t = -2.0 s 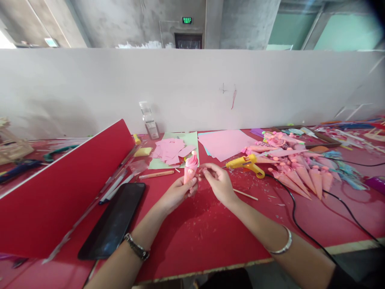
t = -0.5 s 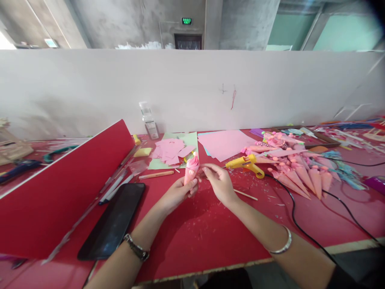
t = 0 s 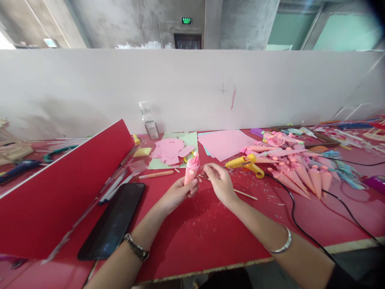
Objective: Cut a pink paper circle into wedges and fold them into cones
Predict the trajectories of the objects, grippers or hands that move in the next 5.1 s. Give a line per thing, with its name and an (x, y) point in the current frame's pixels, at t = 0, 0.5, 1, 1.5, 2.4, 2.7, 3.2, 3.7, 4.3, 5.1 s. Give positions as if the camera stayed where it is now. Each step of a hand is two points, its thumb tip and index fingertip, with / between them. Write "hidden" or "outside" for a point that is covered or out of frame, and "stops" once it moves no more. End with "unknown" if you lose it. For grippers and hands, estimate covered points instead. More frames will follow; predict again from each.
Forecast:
left hand: (198, 179)/(199, 184) (198, 179)/(199, 184) (198, 180)/(196, 188) (198, 180)/(193, 190) (199, 181)/(196, 189) (199, 181)/(197, 188) (199, 180)/(199, 186) (201, 185)/(201, 186) (200, 183)/(198, 189) (201, 186)/(203, 187)
right hand: (205, 168)/(202, 170) (207, 167)/(203, 167) (207, 167)/(205, 169) (204, 169)/(204, 171) (204, 172)/(203, 170) (205, 172)/(201, 170) (206, 168)/(201, 162) (206, 168)/(204, 166) (204, 170)/(202, 168) (204, 168)/(203, 169)

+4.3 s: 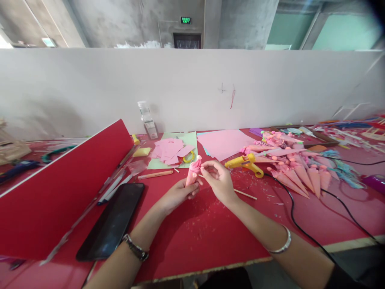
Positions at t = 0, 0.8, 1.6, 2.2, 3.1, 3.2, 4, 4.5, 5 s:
pink paper ice-cream cone: (194, 172) (194, 173) (188, 168) (187, 167) (184, 164) (184, 164) (193, 169) stops
left hand: (200, 183)/(198, 189) (201, 186)/(202, 187) (197, 177)/(198, 184) (195, 176)/(200, 177) (188, 168)/(192, 175) (187, 168)/(193, 176) (197, 179)/(196, 181) (194, 179)/(193, 181) (195, 182)/(194, 175)
right hand: (203, 170)/(202, 168) (204, 168)/(203, 169) (209, 165)/(204, 163) (196, 181)/(191, 178) (202, 172)/(199, 173) (202, 172)/(199, 172) (204, 169)/(200, 166) (203, 172)/(200, 168) (202, 173)/(198, 172)

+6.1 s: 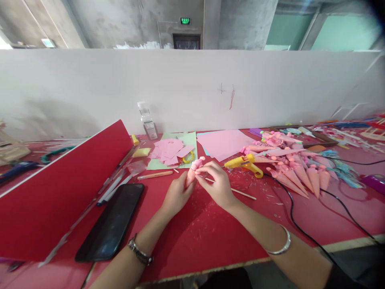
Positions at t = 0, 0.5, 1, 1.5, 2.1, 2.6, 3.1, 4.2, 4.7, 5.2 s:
pink paper ice-cream cone: (194, 170) (186, 164) (192, 168) (193, 171) (196, 170) (193, 167) (212, 163) (307, 148) (305, 149) (304, 150)
left hand: (195, 181)/(194, 180) (191, 175)/(192, 192) (195, 179)/(197, 197) (199, 185)/(201, 194) (202, 186)/(200, 198) (199, 185)/(198, 196) (203, 193)/(203, 197) (202, 189)/(200, 197) stops
right hand: (199, 175)/(196, 173) (201, 174)/(199, 167) (194, 180)/(189, 177) (193, 184)/(188, 180) (193, 183)/(187, 180) (189, 181)/(185, 180) (205, 177)/(203, 181) (308, 155)/(307, 152) unknown

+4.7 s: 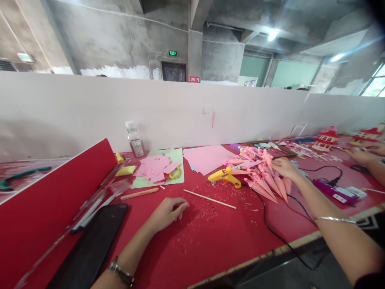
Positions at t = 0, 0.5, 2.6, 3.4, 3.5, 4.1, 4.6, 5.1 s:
large pink paper sheet: (209, 157) (209, 157) (213, 152) (209, 143) (211, 143) (168, 162) (159, 247) (160, 255)
left hand: (188, 203)/(186, 213) (188, 203)/(186, 213) (181, 209)/(188, 211) (181, 210)/(188, 212) (181, 210)/(188, 212) (173, 208)/(179, 205) (127, 231)/(121, 212) (116, 268)/(116, 268)

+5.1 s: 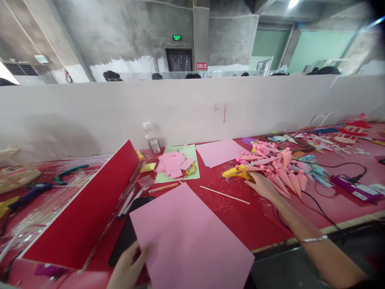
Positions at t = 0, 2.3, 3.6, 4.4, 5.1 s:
large pink paper sheet: (189, 239) (195, 225) stops
orange pen-style craft knife: (164, 187) (164, 187) (225, 257) (201, 216) (189, 220)
left hand: (157, 246)/(155, 245) (183, 278)/(190, 284) (206, 276)/(194, 279) (161, 242)/(164, 235) (163, 243)/(167, 236)
right hand: (248, 180)/(245, 173) (170, 189)/(170, 187) (200, 264)/(193, 270) (192, 210)/(192, 225) (181, 222)/(185, 231)

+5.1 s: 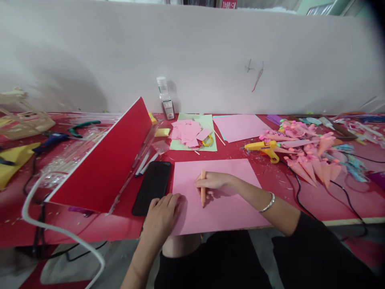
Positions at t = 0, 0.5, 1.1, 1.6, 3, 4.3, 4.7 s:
orange pen-style craft knife: (203, 188) (211, 183) (212, 195) (207, 201) (208, 182) (238, 201) (250, 207)
left hand: (178, 203)/(181, 198) (178, 203)/(181, 199) (179, 203)/(181, 200) (178, 203)/(181, 200) (179, 205)/(180, 206) (181, 210)/(181, 207) (164, 215)/(168, 208)
right hand: (197, 189)/(202, 197) (204, 177)/(206, 189) (203, 201)/(210, 203) (203, 213)/(211, 207) (205, 179)/(201, 189) (234, 228)/(231, 208) (255, 226)/(247, 218)

